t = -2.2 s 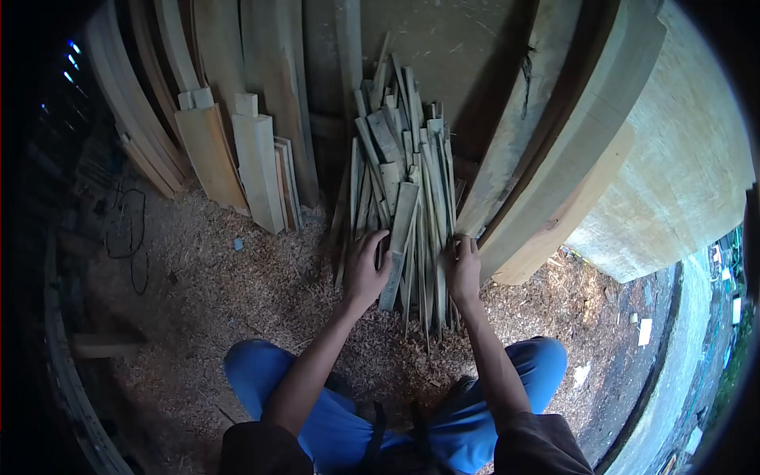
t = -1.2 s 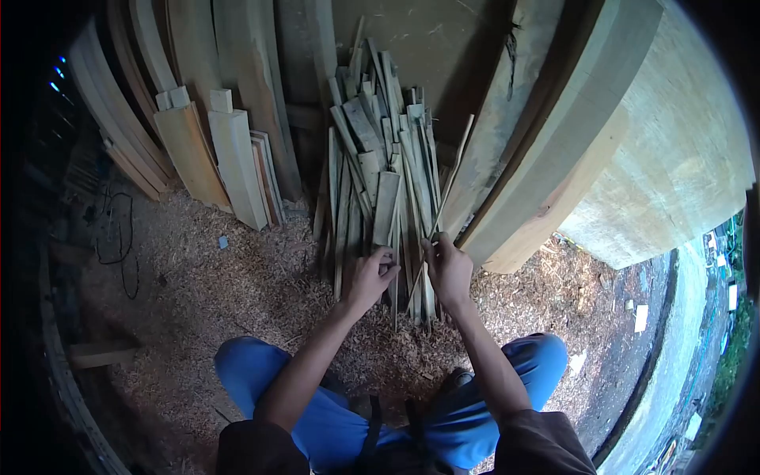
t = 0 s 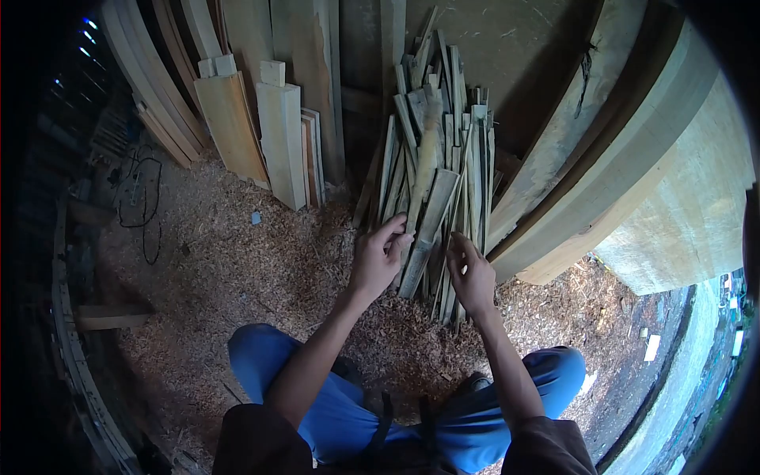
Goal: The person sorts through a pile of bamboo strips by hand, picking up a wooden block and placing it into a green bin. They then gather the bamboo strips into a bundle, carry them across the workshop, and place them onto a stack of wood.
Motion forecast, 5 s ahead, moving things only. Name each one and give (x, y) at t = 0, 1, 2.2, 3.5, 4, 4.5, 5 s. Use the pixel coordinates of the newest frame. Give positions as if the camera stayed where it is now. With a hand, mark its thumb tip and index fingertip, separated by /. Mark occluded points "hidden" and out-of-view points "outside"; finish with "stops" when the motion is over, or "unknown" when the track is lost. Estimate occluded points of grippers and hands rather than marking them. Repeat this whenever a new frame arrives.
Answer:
left hand: (405, 235)/(399, 216) (375, 283)/(368, 254) unknown
right hand: (450, 256)/(455, 235) (483, 297)/(481, 271) unknown

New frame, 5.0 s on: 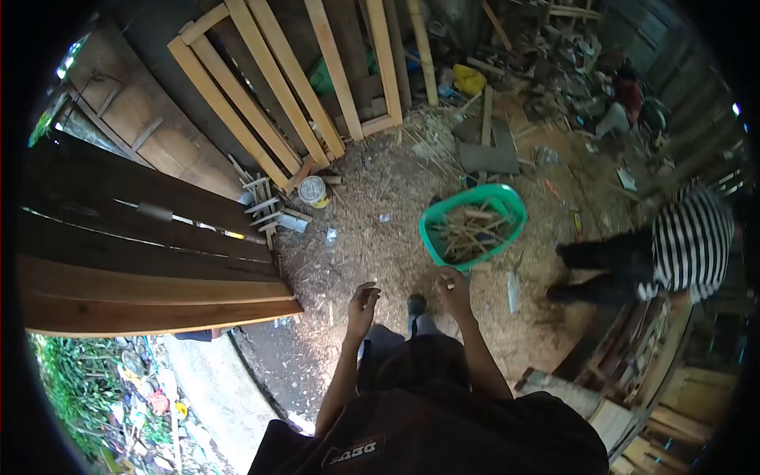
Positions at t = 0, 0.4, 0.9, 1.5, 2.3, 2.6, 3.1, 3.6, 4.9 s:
dark brown wooden block: hidden (465, 130) (465, 130) (465, 130) (465, 130) (465, 130) (465, 130) (465, 130) (436, 140)
left hand: (374, 290)/(374, 281) (360, 179)/(361, 174) (375, 91)/(377, 92) (392, 75)/(393, 79) (423, 123)/(429, 121) (434, 130)/(442, 123) stops
right hand: (437, 276)/(440, 266) (418, 176)/(423, 171) (421, 124)/(428, 121) (424, 104)/(430, 103) (427, 139)/(437, 136) (429, 154)/(438, 148) (426, 157)/(428, 154) (433, 151)/(438, 148) (432, 147)/(431, 140)

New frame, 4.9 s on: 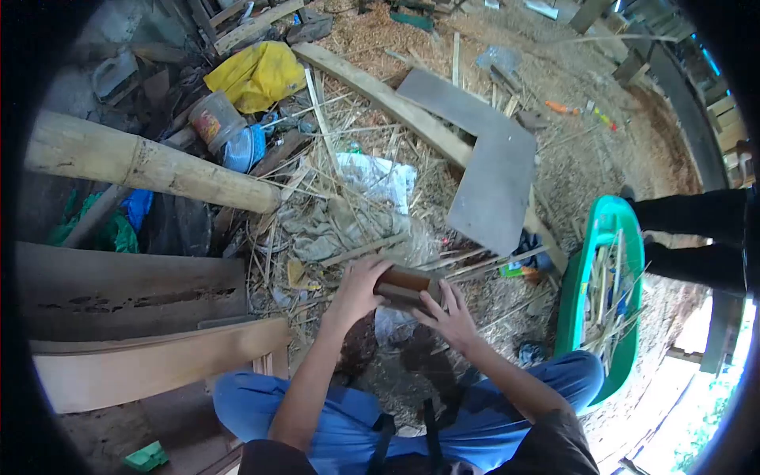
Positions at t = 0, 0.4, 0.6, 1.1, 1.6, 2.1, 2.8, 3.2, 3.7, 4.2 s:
dark brown wooden block: (406, 287) (424, 291) (430, 273) (454, 299) (448, 291) (499, 319) (611, 338) (592, 347) (583, 352) (583, 352)
left hand: (382, 299)/(389, 262) (407, 305)/(422, 277) (400, 300)/(401, 250) (452, 326)/(463, 285) (428, 316)/(426, 268) (480, 332)/(506, 305) (567, 344)/(587, 324) (573, 359)/(584, 347) (531, 351)/(538, 333) (438, 337)/(441, 314)
right hand: (433, 319)/(413, 311) (453, 314)/(452, 280) (480, 310)/(486, 269) (471, 317)/(487, 278) (474, 318)/(499, 274) (512, 359)/(526, 331) (606, 367)/(616, 359) (564, 372)/(579, 360) (553, 373)/(567, 357) (467, 342)/(461, 332)

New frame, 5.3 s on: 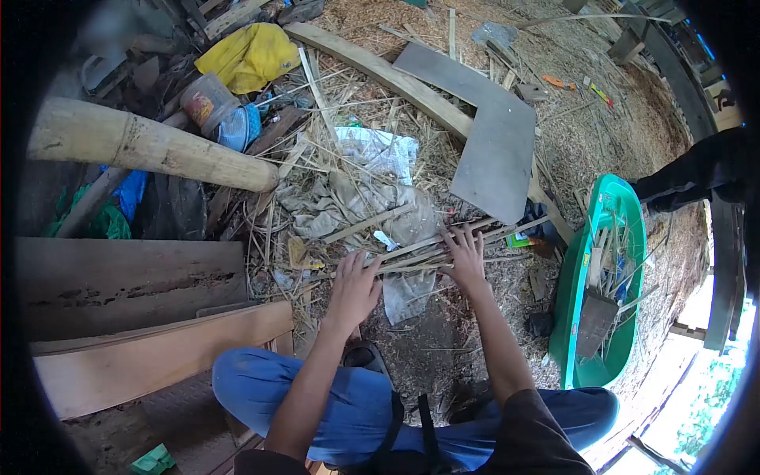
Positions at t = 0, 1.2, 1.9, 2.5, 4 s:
bundle of bamboo strips: (422, 254) (455, 286) (522, 308) (585, 305) (516, 222)
left hand: (378, 283)/(378, 256) (450, 340)/(452, 281) (493, 310)/(531, 275) (571, 302)/(609, 282) (541, 284)/(590, 274)
right hand: (442, 267)/(445, 231) (485, 296)/(476, 280) (554, 325)/(555, 310) (599, 326)/(608, 309) (521, 292)/(545, 256)

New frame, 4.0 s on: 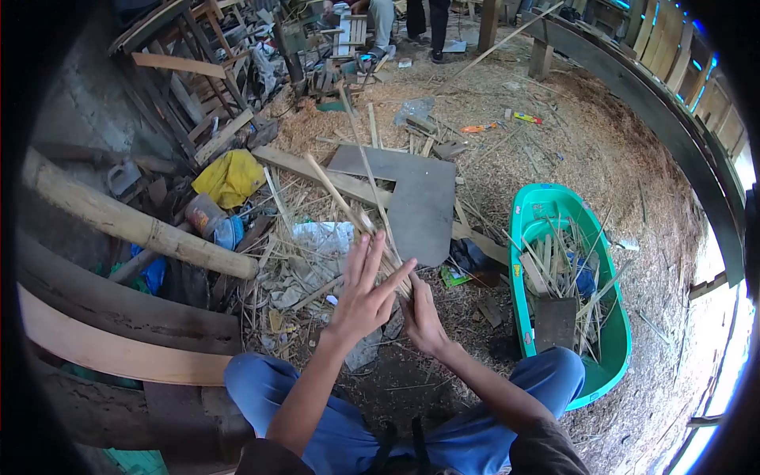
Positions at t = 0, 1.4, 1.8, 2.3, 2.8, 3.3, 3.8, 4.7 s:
bundle of bamboo strips: (386, 252) (410, 250) (429, 255) (424, 264) (424, 259) (413, 272) (411, 297) (289, 287)
left hand: (388, 283)/(415, 261) (426, 280)/(440, 264) (436, 280)/(460, 270) (435, 284)/(421, 249) (429, 286)/(411, 242) (419, 302)/(438, 270) (371, 305)/(377, 284) (280, 301)/(277, 290)
right hand: (406, 304)/(410, 268) (416, 294)/(422, 273) (421, 284)/(428, 269) (411, 290)/(421, 264) (421, 282)/(434, 252) (428, 286)/(425, 268) (447, 299)/(441, 288) (339, 299)/(333, 280)

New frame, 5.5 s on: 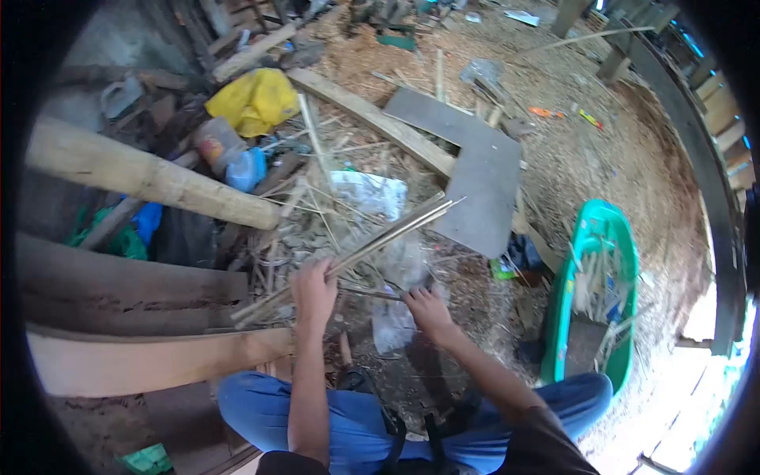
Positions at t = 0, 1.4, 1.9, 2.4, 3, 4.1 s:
bundle of bamboo strips: (348, 259) (447, 302) (416, 286) (437, 283) hidden hidden
left hand: (331, 275)/(330, 260) (434, 324)/(431, 298) (401, 299)/(411, 280) (421, 297)/(433, 277) unknown
right hand: (414, 304)/(408, 292) (485, 303)/(478, 286) (450, 303)/(450, 270) (467, 289)/(464, 270) unknown

